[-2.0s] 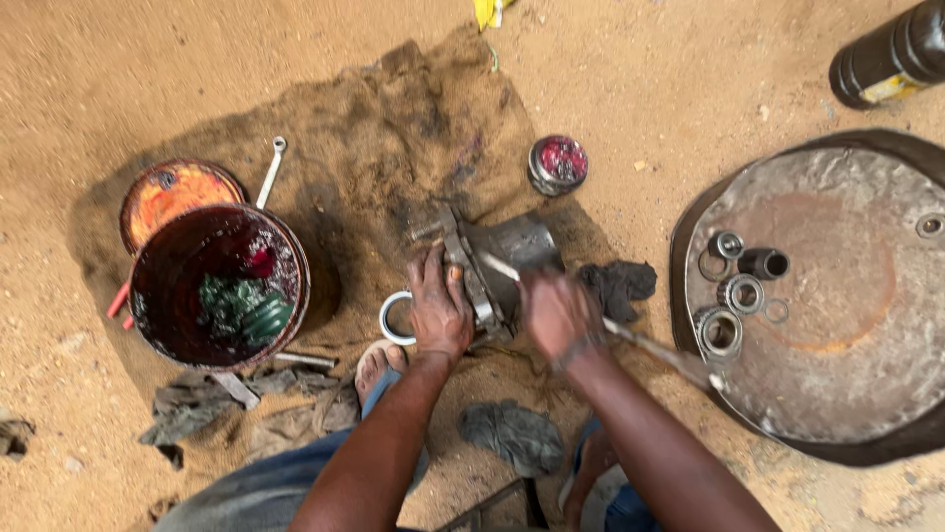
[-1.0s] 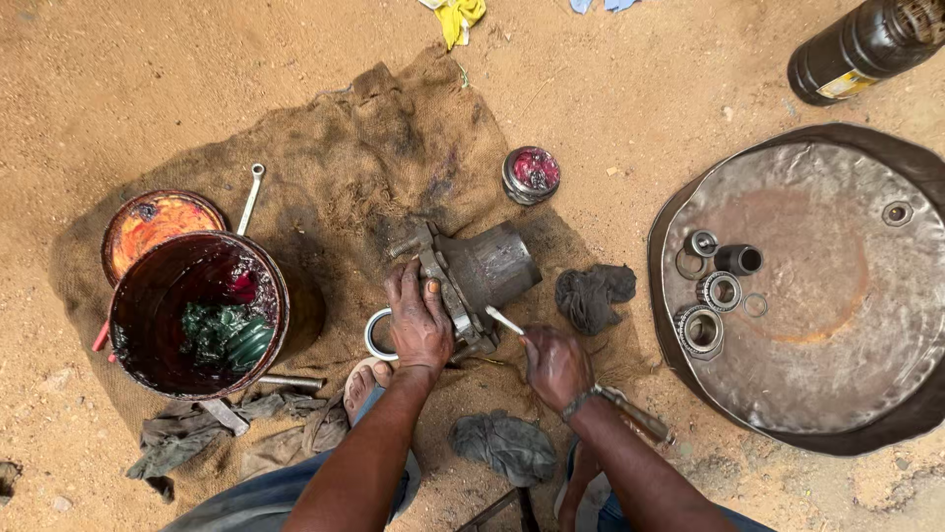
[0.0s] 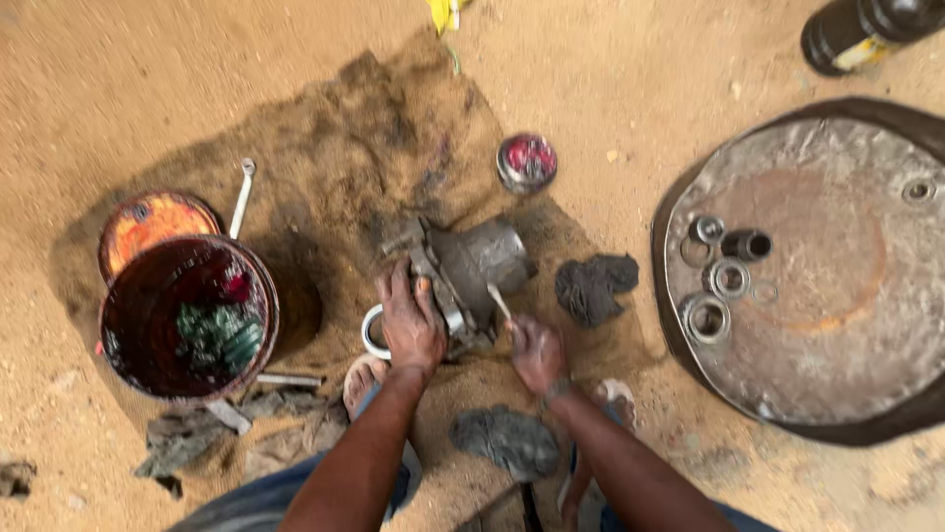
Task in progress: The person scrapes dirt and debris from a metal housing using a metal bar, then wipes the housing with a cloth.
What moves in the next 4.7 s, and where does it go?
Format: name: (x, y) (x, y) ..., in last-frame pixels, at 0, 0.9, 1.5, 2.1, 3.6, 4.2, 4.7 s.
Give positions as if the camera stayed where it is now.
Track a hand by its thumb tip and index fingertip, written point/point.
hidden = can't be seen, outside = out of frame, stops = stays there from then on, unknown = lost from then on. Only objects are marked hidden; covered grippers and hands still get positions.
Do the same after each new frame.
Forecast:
metal hub housing with studs: (465, 273) (465, 277) (470, 279) (450, 283) (490, 306) (487, 303) (496, 280)
long screwdriver with brown handle: (532, 347) (534, 354) (548, 359) (595, 352) (609, 336) stops
left hand: (420, 283)/(407, 257) (417, 288)/(402, 265) (423, 285)/(407, 260) (412, 283)/(390, 265) (452, 319)/(434, 318) (474, 346)/(429, 298) outside
right hand: (525, 315)/(519, 315) (517, 327)/(509, 323) (516, 329)/(511, 328) (588, 329)/(587, 328) (530, 270)/(533, 273) (541, 260)/(537, 275) (539, 215)/(544, 210)

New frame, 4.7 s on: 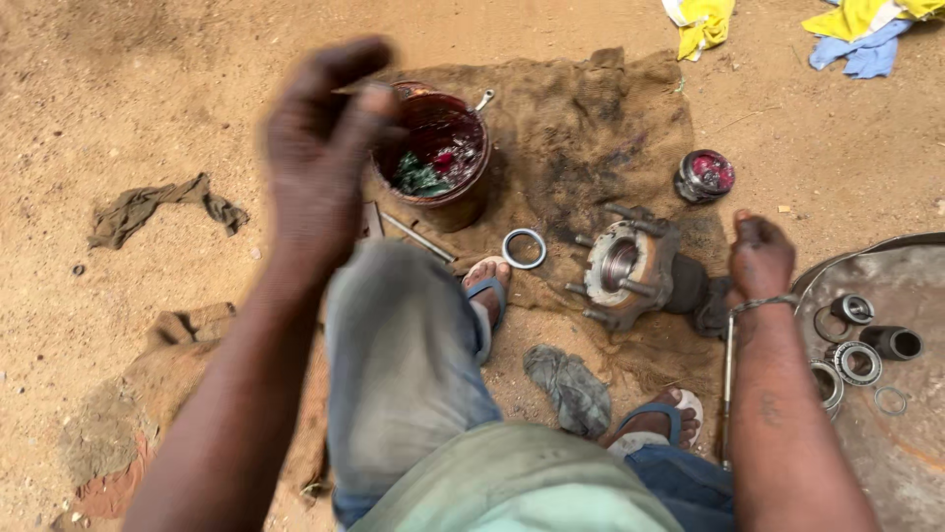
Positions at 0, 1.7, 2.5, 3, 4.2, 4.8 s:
metal hub housing with studs: (644, 275) (644, 275) (644, 275) (664, 285) (634, 294) (639, 292)
flat metal bar: (372, 222) (361, 228) (794, 293) (784, 335) (773, 291) (730, 269)
left hand: (383, 97)/(378, 56) (377, 245)/(378, 247) (702, 265)/(704, 245) (706, 326)/(698, 230) (624, 255)/(615, 227) (629, 252)/(619, 227)

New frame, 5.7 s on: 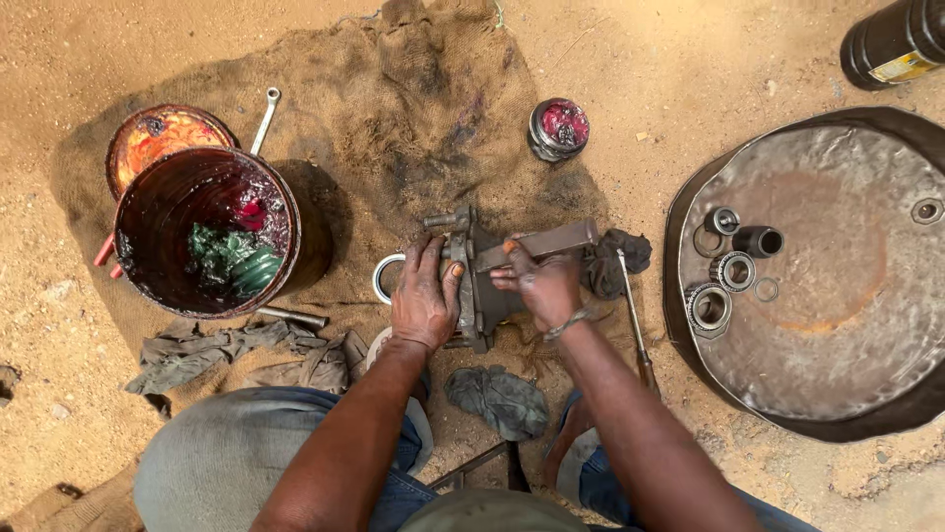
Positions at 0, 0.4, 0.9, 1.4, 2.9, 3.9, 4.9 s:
metal hub housing with studs: (484, 279) (487, 278) (485, 278) (490, 277) (481, 257) (483, 269) (482, 273)
flat metal bar: (536, 247) (565, 236) (543, 254) (596, 234) (583, 257) (565, 253) (555, 257)
right hand: (520, 242)/(522, 243) (530, 236)/(529, 236) (530, 252)/(531, 246) (552, 244)/(556, 233) (545, 268)/(543, 263) (530, 248)/(528, 250) (524, 254)/(524, 251)

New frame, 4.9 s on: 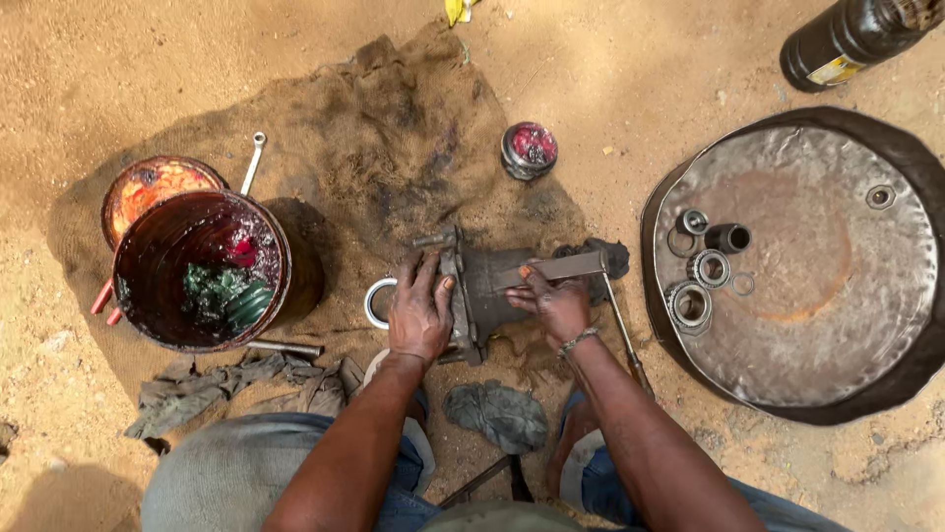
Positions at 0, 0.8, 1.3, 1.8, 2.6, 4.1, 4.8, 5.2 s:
flat metal bar: (548, 270) (567, 261) (595, 280) (545, 288) (588, 304) (590, 297) (557, 285) (556, 292)
right hand: (517, 270)/(517, 267) (533, 267)/(540, 253) (551, 285)/(550, 275) (530, 285)/(534, 272) (553, 301)/(555, 287) (546, 295)/(547, 283) (522, 285)/(521, 278) (522, 289)/(524, 282)

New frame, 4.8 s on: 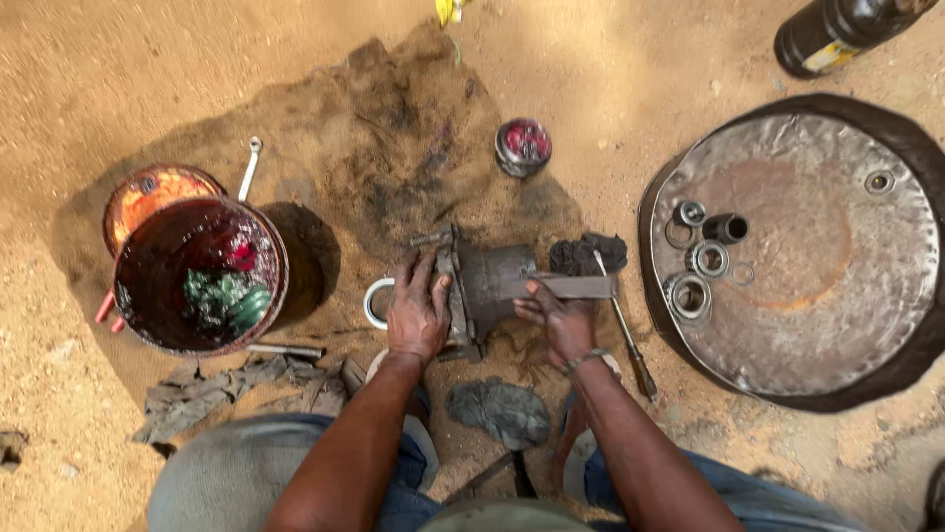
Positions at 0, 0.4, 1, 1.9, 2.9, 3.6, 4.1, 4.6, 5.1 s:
flat metal bar: (558, 288) (557, 295) (535, 283) (551, 309) (585, 297) (546, 294) (569, 296) (577, 300) (518, 317)
right hand: (523, 289)/(522, 282) (523, 293)/(525, 286) (515, 283)/(518, 274) (527, 304)/(529, 290) (541, 297)/(541, 286) (515, 301)/(509, 293) (532, 296)/(534, 285) (537, 303)/(543, 293) (499, 318)/(502, 317)

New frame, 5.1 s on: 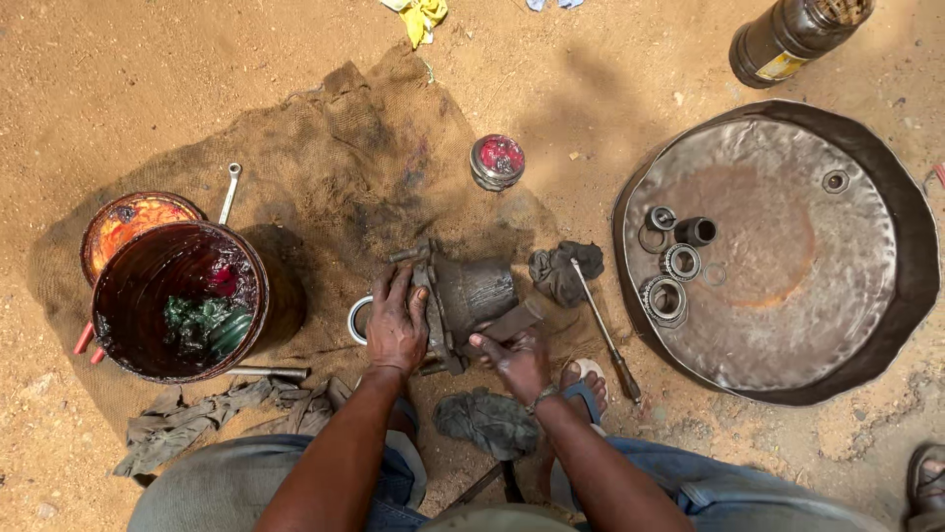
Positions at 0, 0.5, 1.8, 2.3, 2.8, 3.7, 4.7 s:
flat metal bar: (502, 330) (539, 287) (560, 247) (509, 250) (509, 227) (514, 262) (507, 247)
left hand: (421, 292)/(407, 267) (385, 296)/(382, 304) (404, 262)/(395, 252) (409, 262)/(402, 258) (409, 266)/(403, 265) (406, 259)/(399, 259) (407, 264)/(400, 266)
right hand: (483, 332)/(486, 331) (520, 289)/(517, 295) (545, 254)/(547, 252) (492, 253)/(497, 254) (479, 240)/(488, 235) (503, 266)/(511, 258) (499, 245)/(507, 243)

